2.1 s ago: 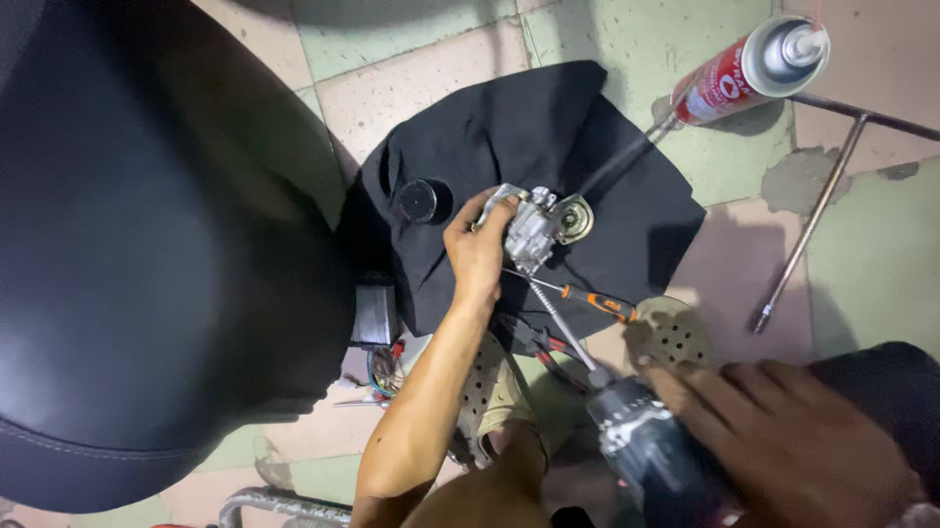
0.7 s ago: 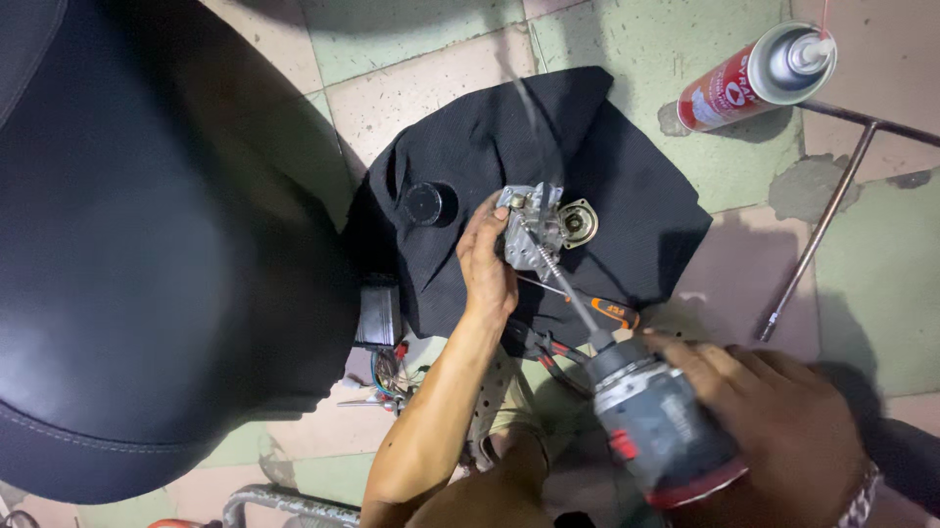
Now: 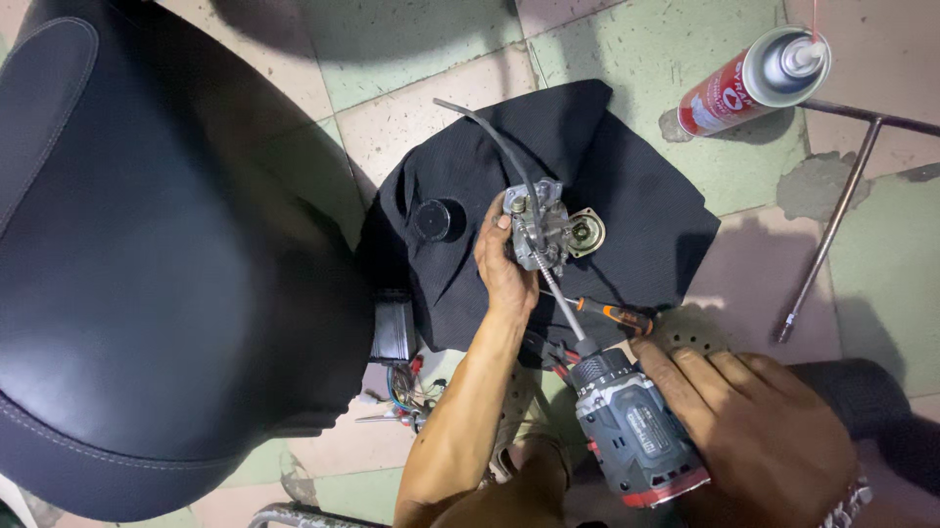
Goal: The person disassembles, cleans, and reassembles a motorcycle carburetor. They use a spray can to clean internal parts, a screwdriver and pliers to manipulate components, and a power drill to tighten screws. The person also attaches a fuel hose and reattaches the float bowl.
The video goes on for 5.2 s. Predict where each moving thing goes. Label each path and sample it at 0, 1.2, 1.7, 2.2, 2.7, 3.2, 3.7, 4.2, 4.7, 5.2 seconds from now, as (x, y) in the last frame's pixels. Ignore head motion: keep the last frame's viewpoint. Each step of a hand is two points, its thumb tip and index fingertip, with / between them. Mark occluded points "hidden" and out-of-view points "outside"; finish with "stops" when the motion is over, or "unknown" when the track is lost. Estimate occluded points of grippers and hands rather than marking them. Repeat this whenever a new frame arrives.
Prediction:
silver carburetor body with hose: (536, 224) (530, 230) (503, 227) (503, 231) (504, 229) (516, 245) (545, 255) (549, 256) (552, 253) (544, 247)
cordless power drill: (634, 425) (637, 427) (679, 432) (686, 428) (661, 425) (661, 420) (687, 333) (637, 308) (642, 280) (698, 236)
black plastic cap: (438, 220) (438, 220) (438, 220) (438, 220) (438, 220) (438, 220) (439, 203) (443, 138) hidden hidden
left hand: (502, 220)/(511, 191) (497, 223)/(501, 198) (462, 219)/(480, 198) (463, 222)/(481, 195) (469, 221)/(477, 194) (486, 237)/(492, 218) (524, 230)/(509, 218) (568, 275)/(522, 237) (570, 271)/(531, 229) (568, 272)/(528, 220)
right hand: (672, 469)/(653, 341) (676, 471)/(650, 340) (688, 505)/(682, 342) (692, 492)/(696, 357) (677, 483)/(671, 340) (685, 476)/(680, 343) (702, 386)/(694, 290) (688, 350)/(689, 302) (700, 331)/(700, 274) (770, 293)/(733, 235)

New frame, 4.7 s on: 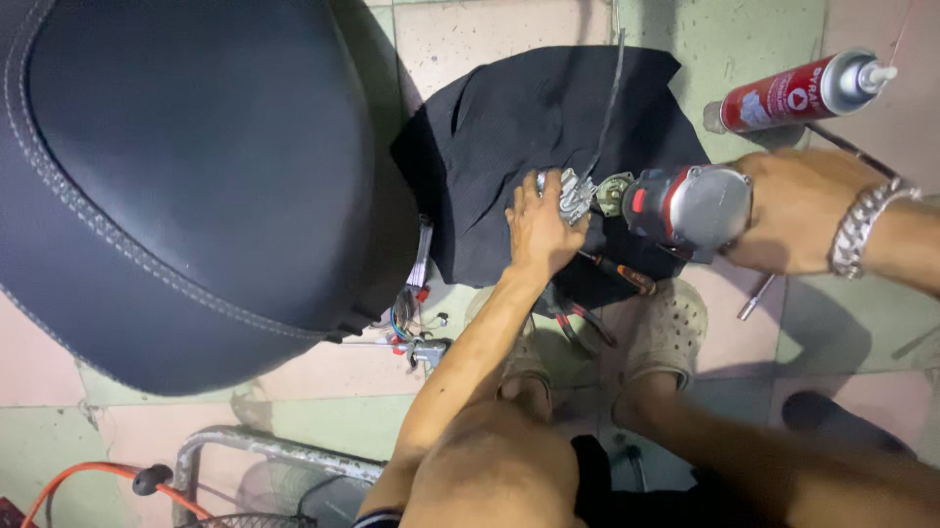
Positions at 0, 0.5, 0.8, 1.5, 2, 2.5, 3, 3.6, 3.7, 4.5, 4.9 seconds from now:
silver carburetor body with hose: (571, 197) (569, 187) (572, 182) (578, 175) (579, 177) (578, 180) (578, 178) (579, 177) (579, 178) (579, 185) (553, 180)
cordless power drill: (686, 208) (733, 183) (748, 191) (742, 200) (660, 149) (761, 149) (754, 286) (738, 269) (721, 265) (661, 235) (805, 308)
left hand: (584, 217)/(556, 170) (586, 215)/(559, 158) (607, 183)/(566, 158) (612, 184)/(572, 155) (598, 196)/(571, 153) (605, 216)/(553, 144) (599, 207)/(567, 153) (597, 205)/(566, 156) (599, 206)/(566, 156) (587, 218)/(573, 160) (565, 206)/(537, 161)
right hand: (737, 251)/(736, 209) (789, 231)/(761, 185) (742, 236)/(747, 200) (750, 238)/(758, 203) (725, 153)/(684, 115) (808, 206)/(782, 163) (785, 337)/(773, 278) (745, 306)/(743, 262) (737, 294)/(729, 249) (736, 206)/(683, 171) (825, 326)/(809, 262)

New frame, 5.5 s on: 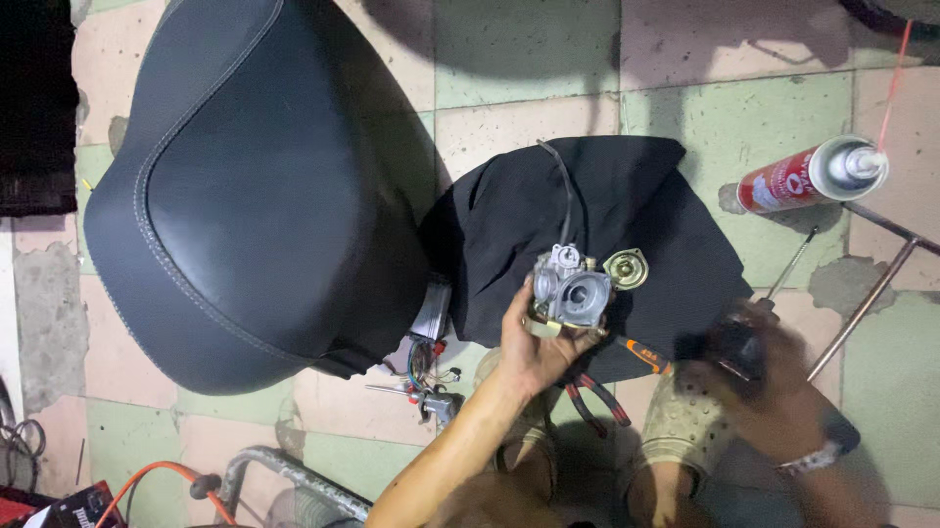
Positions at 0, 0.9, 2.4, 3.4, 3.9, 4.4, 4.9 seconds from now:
silver carburetor body with hose: (570, 293) (653, 280) (703, 289) (627, 336) (616, 342) (617, 342) (623, 347)
black rubber diaphragm slide: hidden hidden hidden (592, 341) (596, 334) (607, 344) (621, 351)
left hand: (528, 278)/(582, 276) (579, 233)/(581, 230) outside (587, 376)/(576, 292) (591, 371)/(584, 290) (584, 377)/(598, 314) (615, 395)/(620, 324)
right hand: (697, 379)/(726, 318) (666, 345)/(652, 271) (734, 338)/(676, 265) (629, 384)/(622, 347) (622, 387)/(618, 360) (612, 387)/(606, 359) (610, 390)/(609, 329)

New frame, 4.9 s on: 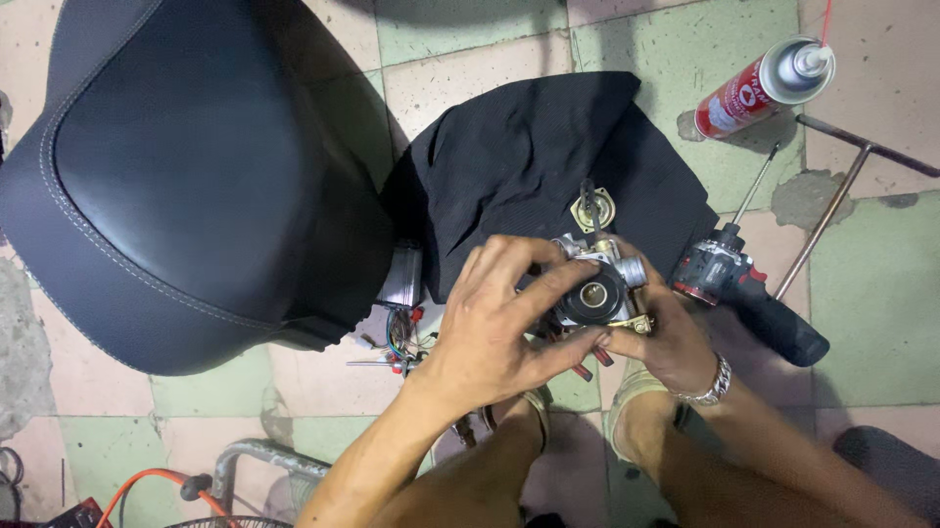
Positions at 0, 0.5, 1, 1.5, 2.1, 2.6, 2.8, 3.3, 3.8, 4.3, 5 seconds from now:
silver carburetor body with hose: (605, 289) (607, 285) (594, 285) (594, 282) (595, 280) (583, 300) (583, 301) (582, 301) (583, 299) (589, 298) (593, 306)
black rubber diaphragm slide: (590, 293) (584, 290) (570, 283) (571, 281) (574, 282) (569, 252) (569, 238) (572, 237) (576, 237) (576, 252) (572, 308)
left hand: (591, 339)/(585, 265) (563, 332)/(586, 277) (570, 318)/(562, 256) (576, 307)/(545, 254) (574, 315)/(552, 259) (588, 268)/(537, 237) (588, 252)/(567, 217) (578, 243)/(571, 220) (584, 243)/(567, 221) (580, 268)/(570, 225) (563, 344)/(569, 278)
right hand: (596, 335)/(590, 273) (588, 335)/(607, 240) (590, 331)/(601, 247) (594, 327)/(598, 243) (593, 329)/(605, 236) (622, 285)/(566, 289) (645, 258)/(565, 277) (649, 248)/(558, 295) (643, 245)/(559, 299) (639, 273)/(570, 293) (616, 346)/(591, 273)

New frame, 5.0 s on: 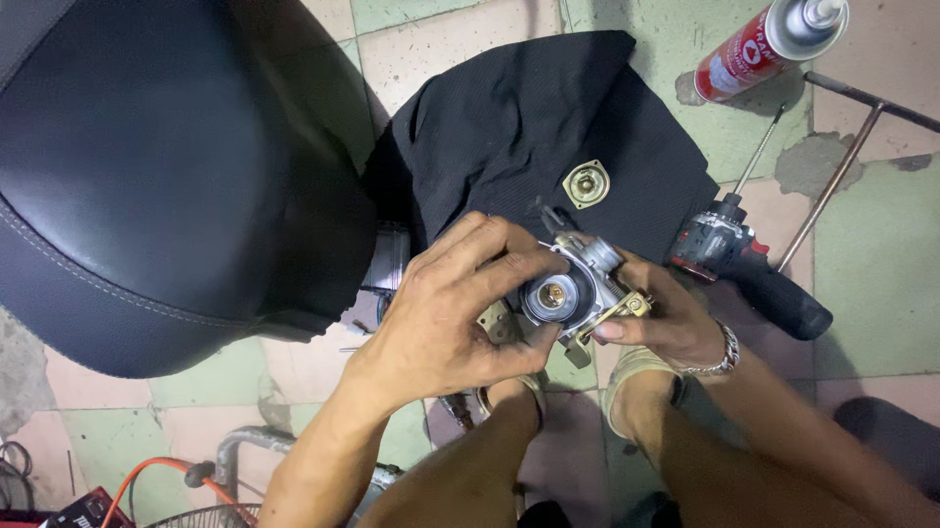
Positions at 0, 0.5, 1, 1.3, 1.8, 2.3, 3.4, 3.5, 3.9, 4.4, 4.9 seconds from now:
silver carburetor body with hose: (583, 287) (581, 293) (580, 298) (577, 298) (570, 297) (568, 304) (555, 347) (561, 324) (605, 248) (603, 212) (595, 239)
black rubber diaphragm slide: (555, 295) (555, 304) (557, 310) (572, 313) (566, 315) (558, 324) (552, 358) (567, 331) (611, 245) (605, 214) (589, 242)
metal coil spring: hidden hidden hidden hidden hidden hidden hidden hidden hidden (416, 47) (551, 233)
left hand: (547, 333)/(551, 263) (549, 341)/(561, 275) (553, 350)/(565, 282) (523, 319)/(522, 280) (524, 304)/(524, 296) (529, 297)/(518, 291) (546, 335)/(513, 307) (501, 237)/(487, 215) outside (420, 42)/(392, 14) (526, 257)/(518, 223)
right hand: (607, 329)/(581, 253) (618, 333)/(575, 251) (613, 331)/(569, 251) (614, 329)/(572, 249) (609, 333)/(570, 261) (603, 342)/(561, 251) (595, 349)/(555, 299) (609, 331)/(561, 287) (655, 265)/(607, 212) (642, 245)/(621, 181) (620, 272)/(606, 200)

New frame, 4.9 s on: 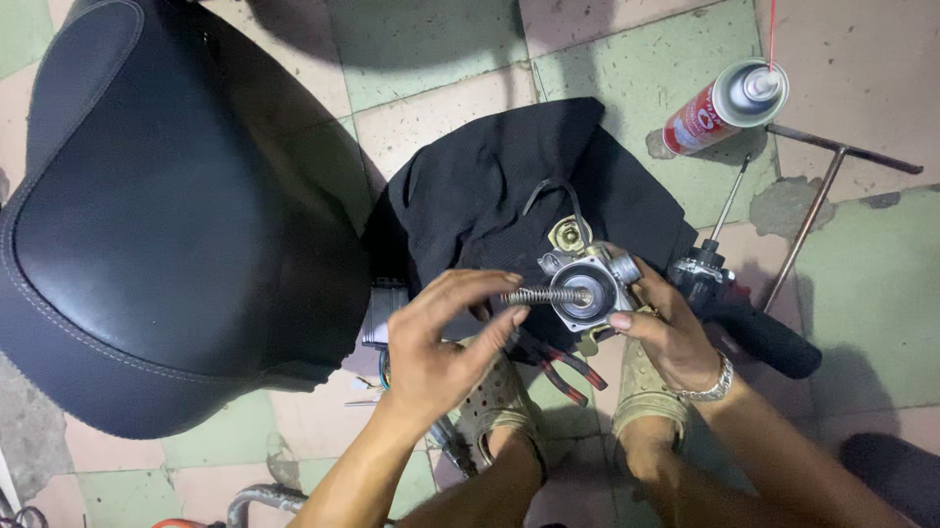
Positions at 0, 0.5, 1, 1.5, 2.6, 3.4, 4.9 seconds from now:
silver carburetor body with hose: (589, 290) (632, 330) (659, 310) (659, 303) (611, 245) (591, 248) (421, 376)
brass carburetor top cover: (568, 235) (568, 235) (560, 235) (531, 237) (487, 254) (452, 289) (262, 438)
black rubber diaphragm slide: (583, 293) (637, 338) (663, 318) (663, 308) (614, 242) (588, 248) (421, 373)
metal coil spring: (543, 296) (641, 350) (677, 326) (679, 315) (617, 242) (586, 254) (424, 373)
air blow gun with orange hose: (446, 437) (446, 437) (446, 437) (446, 437) (446, 437) (446, 437) (302, 461)
left hand: (523, 319)/(513, 289) (537, 271)/(532, 256) (545, 240)/(533, 237) (531, 254)/(517, 227) (460, 250)/(499, 245) (427, 288)/(454, 284) (243, 445)/(264, 423)
right hand: (614, 321)/(597, 252) (665, 372)/(643, 300) (698, 348)/(669, 291) (696, 340)/(673, 289) (632, 261)/(600, 238) (636, 270)/(638, 233) (294, 463)/(325, 460)

